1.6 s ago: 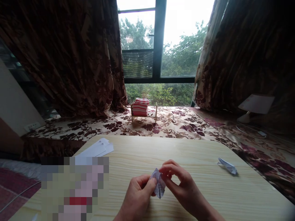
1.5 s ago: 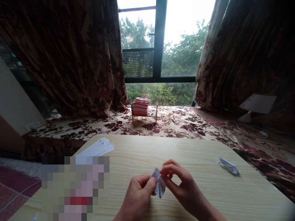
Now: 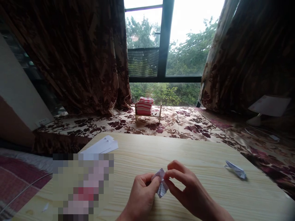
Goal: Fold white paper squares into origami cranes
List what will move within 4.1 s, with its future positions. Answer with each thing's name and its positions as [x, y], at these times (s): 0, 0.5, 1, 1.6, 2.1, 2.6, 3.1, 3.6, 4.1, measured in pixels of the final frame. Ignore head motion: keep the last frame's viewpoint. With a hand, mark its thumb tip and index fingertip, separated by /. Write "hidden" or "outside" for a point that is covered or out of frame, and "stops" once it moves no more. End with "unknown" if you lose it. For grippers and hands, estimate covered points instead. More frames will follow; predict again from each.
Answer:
partly folded white origami paper: [161, 183] [162, 182] [161, 180] [163, 183] [162, 181] [164, 185] [165, 188] [162, 181] [165, 190]
left hand: [164, 175]/[167, 189] [165, 177]/[166, 190] [164, 174]/[168, 183] [167, 178]/[170, 184] [165, 178]/[170, 184] [168, 178]/[170, 189] [170, 181]/[167, 195] unknown
right hand: [168, 180]/[165, 184] [166, 179]/[166, 183] [168, 179]/[164, 181] [167, 176]/[165, 180] [166, 176]/[164, 179] [165, 174]/[165, 179] [164, 174]/[165, 183] [164, 173]/[166, 181] [164, 176]/[169, 188]

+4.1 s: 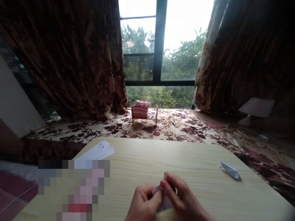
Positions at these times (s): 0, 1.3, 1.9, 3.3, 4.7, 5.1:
partly folded white origami paper: [162, 198] [159, 190] [155, 188] [152, 184] [152, 183] [151, 182]
right hand: [161, 182]/[166, 195] [168, 180]/[162, 176] [163, 184]/[163, 188] [163, 188]/[160, 190] stops

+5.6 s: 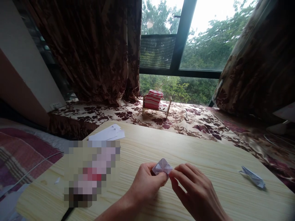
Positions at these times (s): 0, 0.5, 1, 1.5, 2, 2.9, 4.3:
partly folded white origami paper: [162, 168] [162, 169] [161, 170] [162, 171] [164, 174] [166, 176] [167, 176]
left hand: [166, 177]/[163, 181] [166, 177]/[167, 181] [167, 169]/[166, 180] [169, 169]/[167, 180] [169, 175]/[168, 184] [170, 174]/[168, 184] [170, 176]/[170, 191]
right hand: [173, 176]/[171, 182] [172, 180]/[169, 182] [175, 176]/[170, 175] [175, 176]/[170, 176] [177, 175]/[171, 171] [178, 176]/[171, 175] [174, 175]/[173, 179]

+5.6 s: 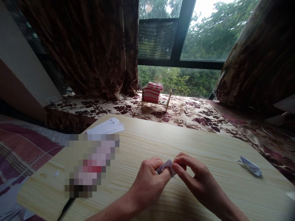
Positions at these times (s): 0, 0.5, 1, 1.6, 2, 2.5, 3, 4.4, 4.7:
left hand: [171, 167]/[168, 181] [171, 169]/[164, 181] [170, 160]/[168, 171] [173, 168]/[171, 181] [173, 164]/[173, 175] [169, 157]/[175, 167] [171, 161]/[173, 172] [171, 171]/[167, 179] [171, 175]/[168, 182]
right hand: [173, 164]/[175, 173] [174, 165]/[174, 175] [175, 170]/[171, 171] [175, 164]/[173, 167] [179, 158]/[176, 167] [174, 163]/[175, 175] [175, 166]/[172, 162] [175, 168]/[174, 173] [177, 171]/[172, 172]

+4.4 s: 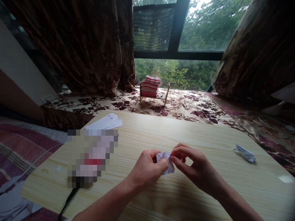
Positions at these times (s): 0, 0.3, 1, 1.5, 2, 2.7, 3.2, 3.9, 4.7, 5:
partly folded white origami paper: [166, 163] [165, 163] [165, 160] [163, 157] [165, 158] [168, 162] [167, 160] [167, 159] [170, 163] [171, 163]
left hand: [168, 161]/[165, 168] [169, 164]/[166, 171] [168, 162]/[168, 167] [169, 155]/[164, 164] [168, 157]/[163, 166] [171, 159]/[166, 169] [174, 156]/[172, 166] [174, 157]/[169, 167] [173, 158]/[171, 171] [172, 157]/[173, 170]
right hand: [172, 158]/[172, 162] [174, 161]/[169, 162] [176, 161]/[169, 164] [177, 152]/[172, 151] [173, 154]/[175, 162] [171, 154]/[174, 164] [174, 150]/[175, 161] [172, 151]/[173, 160] [170, 152]/[172, 161] [172, 150]/[173, 162]

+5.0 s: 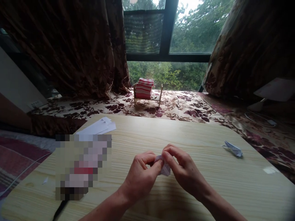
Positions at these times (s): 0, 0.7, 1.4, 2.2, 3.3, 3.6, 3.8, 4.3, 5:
partly folded white origami paper: [163, 165] [159, 159] [163, 159] [159, 141] [159, 152] [160, 152] [160, 153] [161, 156] [161, 157]
left hand: [164, 159]/[166, 172] [165, 156]/[168, 161] [166, 157]/[168, 166] [169, 143]/[164, 143] [166, 147]/[164, 156] [165, 147]/[163, 157] [165, 149]/[164, 159] [163, 152]/[162, 163] [162, 154]/[159, 163]
right hand: [164, 152]/[165, 164] [165, 150]/[167, 162] [169, 145]/[166, 156] [168, 146]/[165, 154] [170, 152]/[163, 150] [170, 153]/[163, 152] [169, 154]/[163, 153] [168, 153]/[166, 157] [168, 153]/[166, 157]

